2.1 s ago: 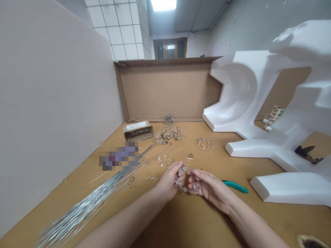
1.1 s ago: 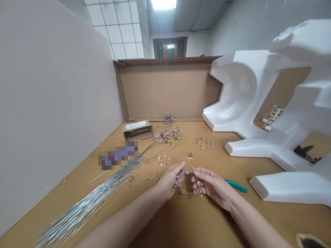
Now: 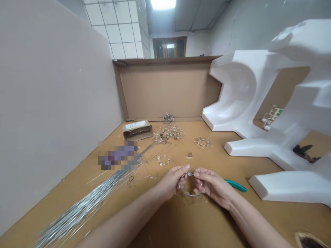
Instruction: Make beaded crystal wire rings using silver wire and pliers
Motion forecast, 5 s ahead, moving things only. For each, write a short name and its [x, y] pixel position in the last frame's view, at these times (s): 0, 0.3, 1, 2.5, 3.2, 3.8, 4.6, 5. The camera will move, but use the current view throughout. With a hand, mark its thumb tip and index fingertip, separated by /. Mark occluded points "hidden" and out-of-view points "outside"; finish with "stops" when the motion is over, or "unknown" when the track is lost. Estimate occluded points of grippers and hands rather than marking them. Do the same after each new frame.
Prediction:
beaded crystal wire ring: [190, 185] [192, 183] [190, 172] [188, 179] [191, 178] [179, 195] [182, 196] [182, 193]
left hand: [189, 165]/[185, 175] [190, 167]/[190, 176] [181, 160]/[183, 167] [180, 162]/[178, 173] [180, 159]/[185, 163] [173, 205]/[180, 177] [174, 208]/[179, 182] [179, 206]/[181, 180]
right hand: [196, 173]/[198, 179] [197, 171]/[197, 175] [200, 164]/[196, 165] [183, 195]/[196, 157] [186, 187]/[197, 157] [181, 208]/[181, 172] [195, 207]/[190, 186] [192, 203]/[189, 186]

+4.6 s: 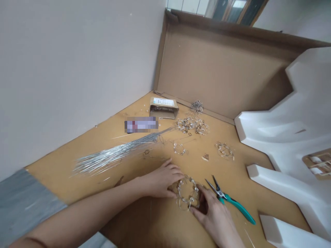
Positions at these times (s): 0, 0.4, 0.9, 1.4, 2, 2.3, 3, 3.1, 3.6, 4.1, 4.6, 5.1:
beaded crystal wire ring: [187, 192] [189, 190] [192, 191] [193, 198] [191, 210] [188, 211] [188, 209] [189, 206] [190, 199] [190, 200] [188, 195] [188, 200]
left hand: [178, 200]/[190, 181] [184, 203]/[193, 180] [190, 200]/[193, 179] [193, 229]/[196, 185] outside/[198, 196] unknown
right hand: [195, 206]/[196, 187] [194, 203]/[195, 186] [191, 205]/[198, 179] [190, 208]/[199, 189] [181, 214]/[194, 183] [175, 213]/[187, 183] [177, 220]/[196, 179] [179, 218]/[196, 178] [181, 213]/[200, 179] unknown

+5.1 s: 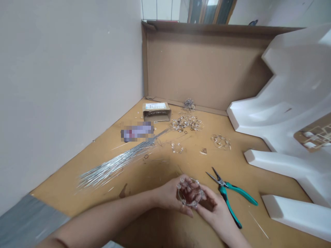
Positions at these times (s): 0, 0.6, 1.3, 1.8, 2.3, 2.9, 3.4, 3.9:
beaded crystal wire ring: [189, 193] [193, 183] [190, 184] [190, 183] [192, 190] [194, 188] stops
left hand: [192, 227]/[195, 191] [195, 200]/[193, 173] [195, 201]/[189, 168] [194, 202]/[190, 184] [198, 209]/[190, 185] [187, 203]/[190, 173] [180, 179]/[184, 169] [175, 137]/[176, 140]
right hand: [193, 203]/[191, 185] [194, 194]/[195, 181] [190, 198]/[194, 178] [190, 198]/[189, 184] [191, 199]/[197, 175] [201, 187]/[201, 171] [226, 177]/[220, 174] [234, 174]/[230, 167]

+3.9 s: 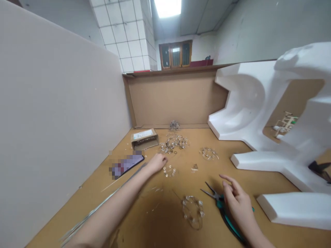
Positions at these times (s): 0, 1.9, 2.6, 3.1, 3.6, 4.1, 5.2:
long silver wire strip: hidden hidden hidden hidden hidden [163, 167] [181, 152]
short silver wire piece: hidden hidden hidden [205, 185] [210, 186] [210, 187] [188, 181]
right hand: [224, 184]/[220, 178] [220, 184]/[214, 182] [220, 182]/[215, 181] [209, 189]/[207, 189] [215, 186]/[213, 186] [215, 187]/[214, 186] [188, 180]/[188, 183]

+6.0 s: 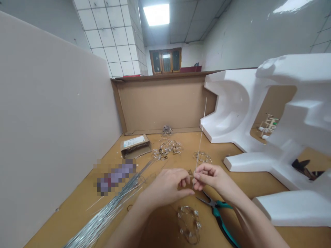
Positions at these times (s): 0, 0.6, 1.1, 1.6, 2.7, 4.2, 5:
green-handled pliers: [216, 207] [216, 207] [216, 207] [218, 211] [221, 193] [217, 195] [221, 196]
long silver wire strip: [200, 143] [190, 141] [194, 138] [193, 146] [192, 182] [199, 188] [201, 186]
short silver wire piece: [193, 180] [190, 178] [190, 180] [187, 185] [187, 199] [191, 204] [194, 202]
left hand: [194, 193]/[190, 188] [192, 173]/[190, 172] [193, 173]/[190, 172] [192, 173]/[189, 174] [196, 182]/[194, 183] [198, 195]/[203, 190] [200, 196]/[204, 191]
right hand: [195, 175]/[196, 176] [192, 184]/[193, 189] [187, 181]/[189, 185] [230, 232]/[220, 200] [237, 215]/[214, 201] [224, 212]/[217, 209] [225, 213]/[225, 213]

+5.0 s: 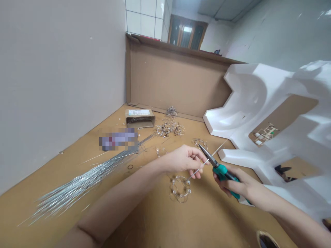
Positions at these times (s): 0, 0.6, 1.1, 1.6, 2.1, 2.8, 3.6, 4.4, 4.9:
green-handled pliers: [221, 172] [221, 168] [210, 186] [208, 189] [220, 198] [229, 192] [231, 181] [229, 183] [230, 183]
long silver wire strip: [207, 161] [202, 170] [204, 157] [204, 148] [187, 141] [193, 144] [210, 154] [213, 178] [214, 178]
short silver wire piece: [197, 171] [196, 175] [202, 163] [200, 164] [185, 150] [188, 159] [202, 174] [206, 189] [205, 190]
left hand: [205, 167]/[208, 165] [205, 175]/[201, 174] [207, 157]/[202, 158] [206, 154]/[203, 156] [188, 147]/[187, 144] [193, 155]/[192, 154] [209, 167]/[209, 163] [215, 185]/[219, 180] [217, 186]/[221, 179]
right hand: [221, 184]/[221, 184] [226, 179]/[225, 178] [221, 200]/[217, 196] [221, 203]/[215, 199] [232, 213]/[225, 208] [236, 206]/[235, 205] [238, 195]/[226, 191] [235, 195]/[222, 189] [236, 195]/[224, 191]

